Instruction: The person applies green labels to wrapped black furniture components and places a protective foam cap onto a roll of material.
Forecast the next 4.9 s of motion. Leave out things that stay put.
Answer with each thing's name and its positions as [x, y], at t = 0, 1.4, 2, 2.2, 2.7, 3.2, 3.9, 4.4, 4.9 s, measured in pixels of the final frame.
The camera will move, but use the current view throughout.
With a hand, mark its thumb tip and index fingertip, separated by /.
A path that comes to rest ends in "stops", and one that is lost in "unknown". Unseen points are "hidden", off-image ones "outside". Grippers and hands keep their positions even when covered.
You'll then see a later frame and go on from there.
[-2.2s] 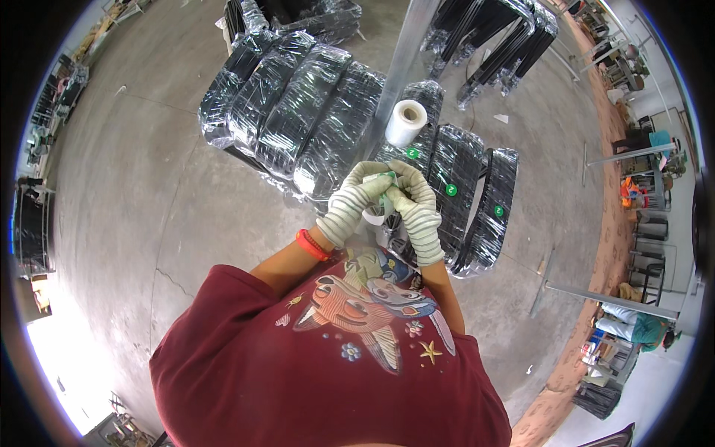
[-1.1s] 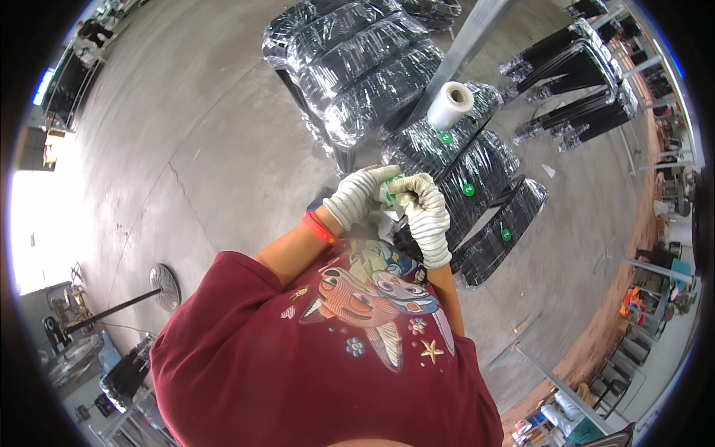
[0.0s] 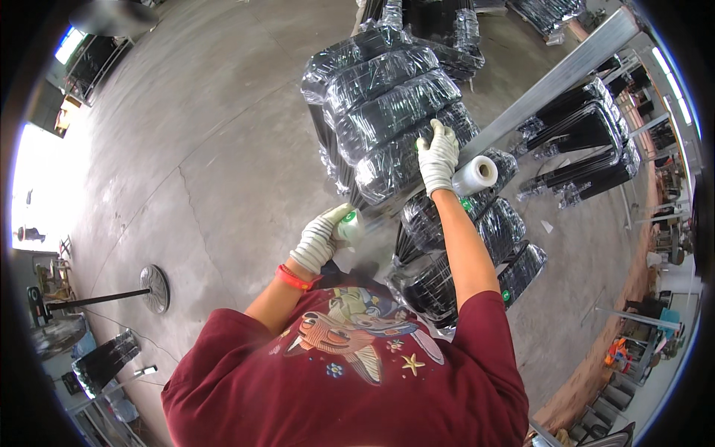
roll of green number labels: [350, 225] [273, 139] [266, 126] [273, 120] [294, 124] [334, 124] [357, 86] [353, 88] [346, 80]
round green sticker: hidden [286, 139] [278, 119] [275, 113] [408, 77] [407, 121] [412, 127] [404, 108] [404, 108]
left hand: [344, 207]/[349, 211] [280, 146]/[280, 124] [274, 130]/[267, 112] [281, 127]/[271, 110] [304, 129]/[297, 112] [340, 126]/[341, 112] [354, 93]/[370, 82] [349, 98]/[366, 78] [342, 90]/[358, 70]
right hand: [423, 142]/[436, 121] [281, 140]/[281, 128] [270, 121]/[267, 114] [279, 118]/[278, 112] [410, 77]/[411, 71] [409, 117]/[410, 116] [416, 122]/[441, 110] [351, 85]/[369, 75] [352, 85]/[363, 75]

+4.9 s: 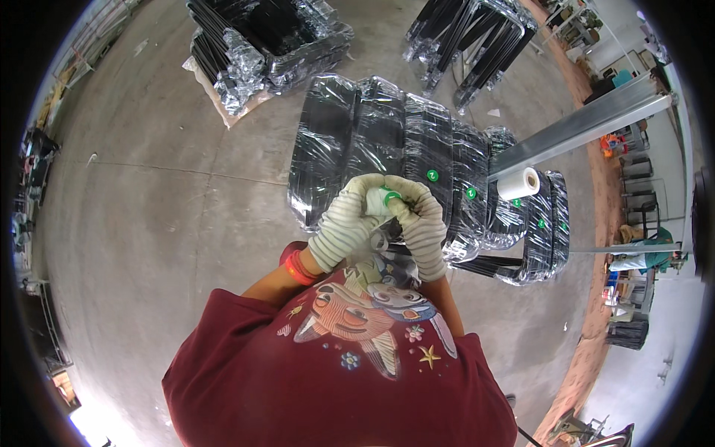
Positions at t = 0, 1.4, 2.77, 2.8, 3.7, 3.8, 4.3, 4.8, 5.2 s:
roll of green number labels: [382, 202] [335, 193] [365, 210] [365, 210] [323, 213] [319, 214] [316, 218] [313, 200] [318, 195]
round green sticker: [392, 198] [369, 161] stops
round green sticker: hidden hidden [375, 206] [375, 207] [324, 136] stops
left hand: [389, 216]/[383, 182] [338, 211]/[327, 178] [373, 228]/[370, 188] [373, 228]/[370, 188] [333, 230]/[323, 198] [329, 232]/[319, 201] [325, 233]/[313, 204] [325, 213]/[307, 183] [328, 211]/[316, 171]
right hand: [390, 201]/[391, 183] [373, 166]/[372, 146] [375, 215]/[372, 191] [375, 215]/[372, 193] [327, 135]/[323, 130] [324, 135]/[321, 130] [328, 131]/[327, 98] [310, 165]/[310, 134] [339, 163]/[330, 155]

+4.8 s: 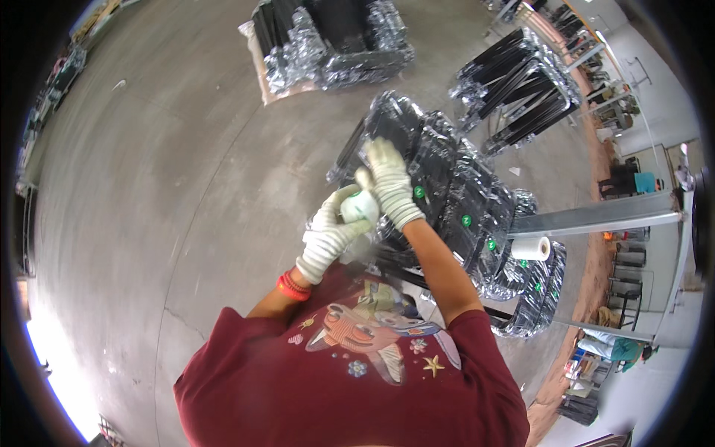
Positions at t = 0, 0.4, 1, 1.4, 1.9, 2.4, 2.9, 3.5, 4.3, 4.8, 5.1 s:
roll of green number labels: [360, 209] [368, 207] [423, 239] [427, 259] [422, 233] [440, 239] [441, 242] [419, 241] [407, 264] [414, 261] [419, 265]
strip of white label backing paper: hidden hidden hidden hidden [442, 258] [454, 271] [417, 280] [460, 287] [431, 289] [437, 302] [429, 307]
left hand: [369, 225]/[357, 191] [372, 224]/[373, 184] [418, 262]/[434, 223] [417, 275]/[438, 247] [428, 250]/[440, 228] [442, 256]/[448, 233] [441, 254]/[450, 227] [423, 266]/[429, 249] [426, 261]/[421, 256] [427, 252]/[432, 256] [427, 246]/[436, 254]
right hand: [357, 174]/[367, 144] [397, 184]/[388, 173] [432, 246]/[427, 237] [437, 262]/[430, 250] [455, 266]/[450, 258] [457, 266]/[451, 261] [461, 260]/[435, 245] [468, 270]/[459, 269] [425, 267]/[424, 266] [433, 263]/[436, 257] [437, 260]/[442, 259]

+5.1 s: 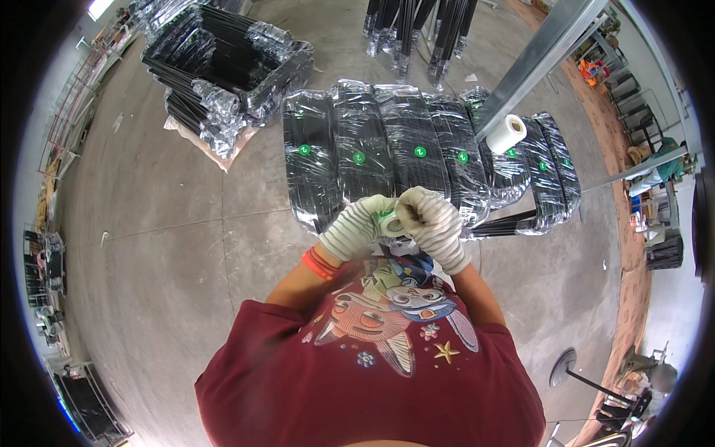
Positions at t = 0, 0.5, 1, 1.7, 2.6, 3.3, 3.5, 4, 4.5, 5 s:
roll of green number labels: [390, 222] [402, 198] [414, 228] [524, 301] [616, 311] [641, 289] [648, 284] [661, 272] [665, 273] [670, 260]
roll of clear stretch film: [506, 134] [506, 134] [514, 136] [625, 266] [636, 342] [656, 321] [661, 307] [667, 303] [667, 303] [676, 272]
strip of white label backing paper: [422, 255] [435, 232] [501, 224] [587, 295] [619, 337] [646, 323] [654, 313] [661, 301] [661, 295] [672, 273]
left hand: [385, 201]/[400, 203] [390, 180]/[412, 192] [409, 207]/[423, 217] [533, 293]/[534, 284] [622, 309]/[618, 313] [644, 284]/[641, 290] [652, 277]/[649, 284] [663, 271]/[661, 275] [667, 271]/[665, 275] [671, 259]/[670, 261]
right hand: [402, 207]/[405, 204] [494, 190]/[482, 189] [507, 141]/[518, 132] [630, 289]/[624, 270] [630, 358]/[627, 353] [651, 332]/[647, 333] [659, 317]/[656, 317] [666, 311]/[662, 314] [665, 311]/[663, 309] [675, 280]/[674, 280]

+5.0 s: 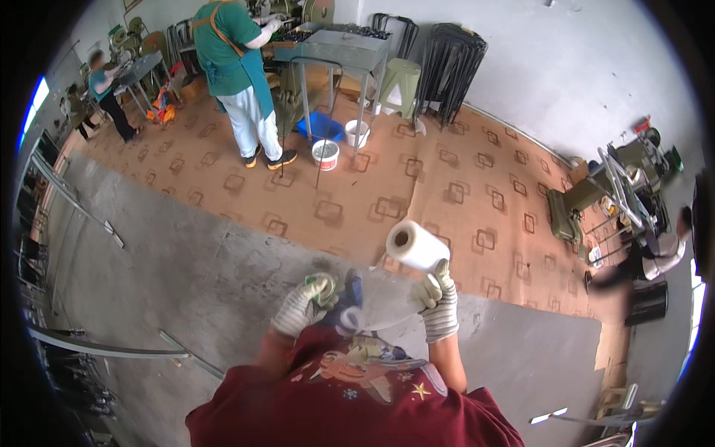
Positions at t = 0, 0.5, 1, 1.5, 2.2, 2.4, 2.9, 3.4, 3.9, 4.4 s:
roll of green number labels: [323, 291] [412, 136] [406, 77] [397, 50] [320, 25] hidden hidden hidden hidden hidden
roll of clear stretch film: [418, 247] [460, 138] [435, 68] [436, 52] [393, 21] [399, 21] [444, 36] [464, 46] [457, 36] [432, 25]
strip of white label backing paper: [374, 320] [427, 178] [440, 92] [439, 67] [395, 30] [403, 30] [446, 44] [468, 52] [459, 35] hidden
left hand: [321, 280]/[332, 280] [413, 133]/[419, 136] [401, 73]/[407, 79] [400, 48]/[398, 49] [322, 23]/[321, 24] [320, 18]/[318, 20] [437, 37]/[435, 34] [457, 42]/[455, 44] [450, 31]/[455, 34] [426, 22]/[429, 26]
right hand: [448, 265]/[437, 281] [477, 154]/[472, 163] [452, 74]/[454, 84] [450, 56]/[448, 54] [405, 21]/[408, 23] [410, 22]/[410, 23] [453, 38]/[450, 40] [469, 48]/[467, 48] [463, 28]/[458, 27] [433, 28]/[426, 31]

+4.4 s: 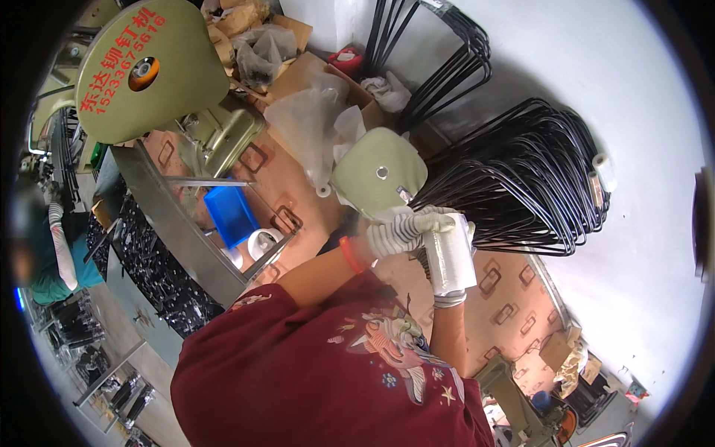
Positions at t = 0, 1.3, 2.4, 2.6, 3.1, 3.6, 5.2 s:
roll of clear stretch film: [449, 253] [422, 258] [402, 237] [391, 231] [361, 175] [365, 176] [483, 281]
strip of white label backing paper: hidden [447, 181] [421, 177] [404, 170] [388, 161] [486, 234] hidden
left hand: [444, 224]/[458, 220] [426, 221]/[446, 215] [398, 214]/[419, 188] [386, 201]/[408, 185] [339, 136]/[374, 142] [347, 139]/[385, 148] [472, 273]/[474, 254]
right hand: [468, 224]/[437, 214] [472, 173]/[452, 172] [427, 152]/[426, 150] [396, 162]/[398, 155] [387, 176]/[398, 159] [499, 228]/[494, 228] [584, 174]/[593, 163]

